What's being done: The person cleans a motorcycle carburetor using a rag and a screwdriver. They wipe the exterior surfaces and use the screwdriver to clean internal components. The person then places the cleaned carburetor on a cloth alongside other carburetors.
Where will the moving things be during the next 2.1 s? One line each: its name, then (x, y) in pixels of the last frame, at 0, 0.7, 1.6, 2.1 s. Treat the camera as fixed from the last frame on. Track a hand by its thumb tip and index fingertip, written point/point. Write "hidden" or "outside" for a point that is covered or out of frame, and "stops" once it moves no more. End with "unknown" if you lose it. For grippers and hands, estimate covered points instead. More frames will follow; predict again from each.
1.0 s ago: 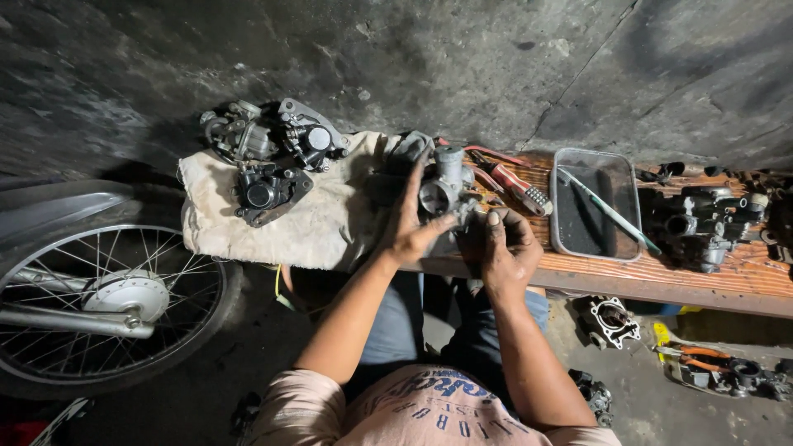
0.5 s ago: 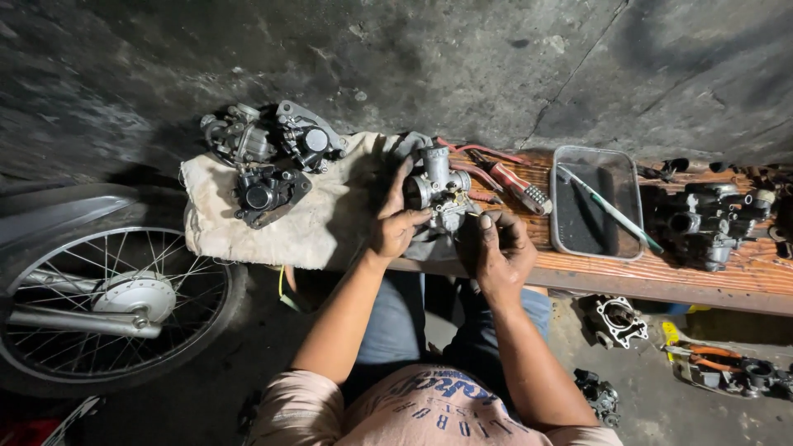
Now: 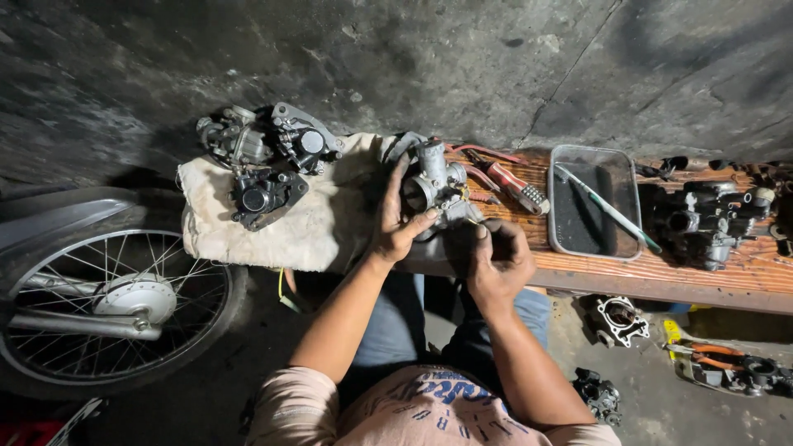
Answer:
silver carburetor body: (435, 187) (448, 174) (476, 179) (476, 178)
small thin brass pin: (472, 222) (464, 200) hidden hidden
left hand: (435, 217)/(409, 155) (452, 203)/(442, 145) (470, 203)/(481, 160) (461, 202)/(479, 161)
right hand: (485, 227)/(487, 227) (476, 205)/(470, 209) stops

